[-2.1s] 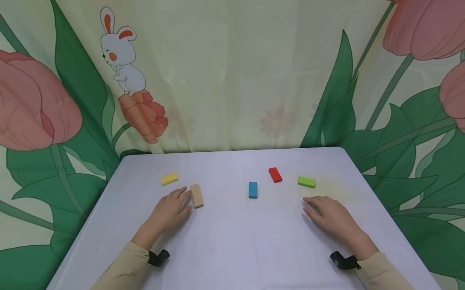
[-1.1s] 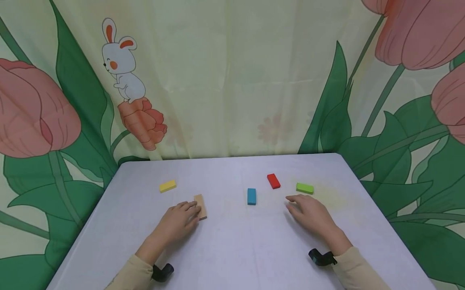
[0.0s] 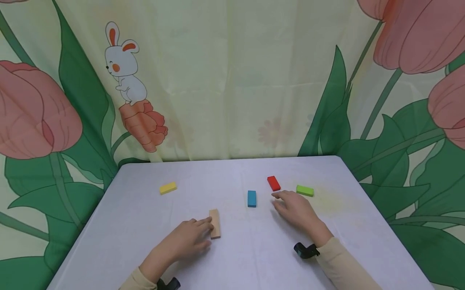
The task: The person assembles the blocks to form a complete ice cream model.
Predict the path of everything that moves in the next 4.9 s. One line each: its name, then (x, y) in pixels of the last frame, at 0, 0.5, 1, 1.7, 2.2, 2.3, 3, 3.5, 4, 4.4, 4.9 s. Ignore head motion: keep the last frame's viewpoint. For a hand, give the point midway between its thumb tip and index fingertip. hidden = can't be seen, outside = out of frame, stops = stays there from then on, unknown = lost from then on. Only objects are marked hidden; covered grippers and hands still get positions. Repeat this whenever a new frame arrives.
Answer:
long plain wooden block: (215, 223) (224, 229) (234, 235) (241, 240) stops
blue block: (252, 198) (252, 198) (252, 198) (251, 199) (248, 200) (247, 201) (245, 205) (244, 207) (243, 209) (242, 211) (241, 215)
left hand: (214, 238) (222, 244) (233, 251) (240, 257) (243, 259) (243, 259) (243, 259) (238, 226) (234, 215) (234, 215) (235, 219)
right hand: (275, 201) (270, 200) (259, 200) (255, 201) (252, 200) (252, 200) (250, 202) (249, 204) (248, 206) (247, 209) (246, 212)

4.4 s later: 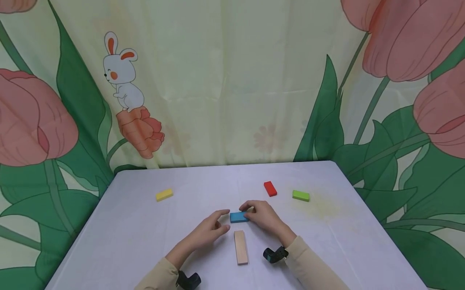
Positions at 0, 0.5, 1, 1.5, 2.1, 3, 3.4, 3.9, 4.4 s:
blue block: (239, 217) (238, 220) (238, 222) (239, 224) stops
left hand: (232, 220) (232, 224) (233, 227) (234, 229) (234, 234) (239, 244) (242, 251) stops
right hand: (244, 214) (243, 217) (243, 219) (243, 222) (243, 224) (243, 225) (243, 225) (243, 223) (250, 214)

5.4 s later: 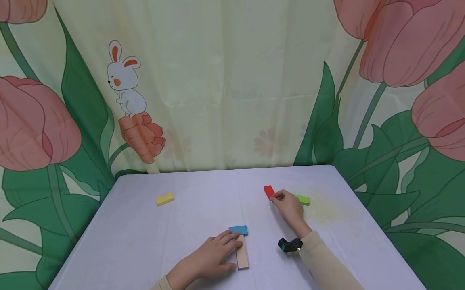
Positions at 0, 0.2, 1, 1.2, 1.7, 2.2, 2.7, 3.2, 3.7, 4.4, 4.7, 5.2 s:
red block: (270, 193) (269, 192) (269, 193) (269, 192) (267, 193) (263, 195) (259, 198) (254, 201) (249, 204) (243, 207) (241, 209) (238, 212)
right hand: (277, 199) (277, 197) (278, 196) (278, 197) (277, 197) (273, 198) (269, 199) (264, 201) (259, 203) (252, 207) (251, 208) (248, 211)

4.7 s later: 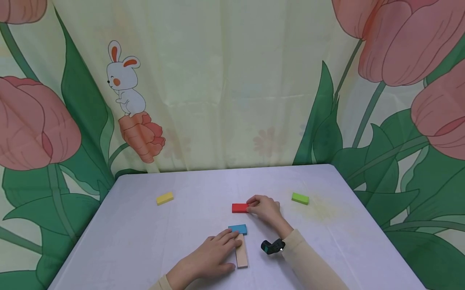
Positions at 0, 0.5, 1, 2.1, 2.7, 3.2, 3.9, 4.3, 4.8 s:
red block: (240, 208) (237, 212) (237, 213) (236, 215) (236, 215) (236, 218) stops
right hand: (250, 207) (247, 210) (246, 212) (246, 206) (245, 208) (245, 212) stops

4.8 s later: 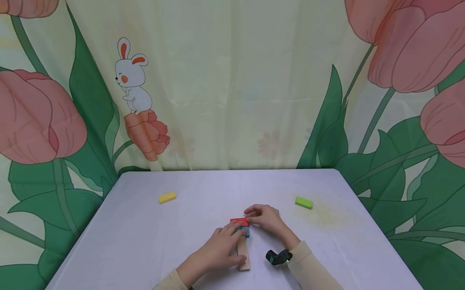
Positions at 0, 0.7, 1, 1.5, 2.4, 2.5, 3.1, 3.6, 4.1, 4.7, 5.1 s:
green block: (304, 202) (304, 202) (304, 202) (304, 202) (304, 202) (304, 202) (304, 202) (302, 202) (289, 202) (273, 203) (262, 204)
right hand: (248, 218) (248, 218) (250, 217) (259, 209) (298, 204) (300, 203) (315, 203) (312, 204) (300, 203) (283, 204) (273, 204)

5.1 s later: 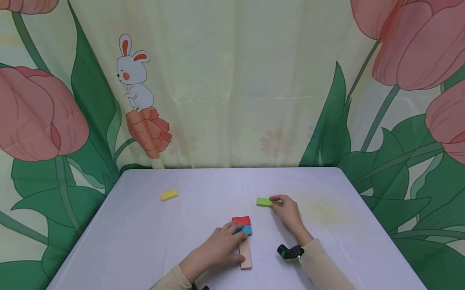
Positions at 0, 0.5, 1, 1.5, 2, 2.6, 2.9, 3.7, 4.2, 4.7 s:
green block: (264, 202) (254, 204) (245, 206) (241, 207) (241, 207) (241, 208) (241, 210) stops
left hand: (250, 251) (250, 251) (250, 251) (245, 223) (233, 203) (234, 204) (233, 205) (233, 208) (232, 209) (211, 205)
right hand: (275, 203) (263, 204) (254, 205) (251, 206) (256, 203) (255, 205) (255, 207) (255, 209) (248, 218) (247, 233)

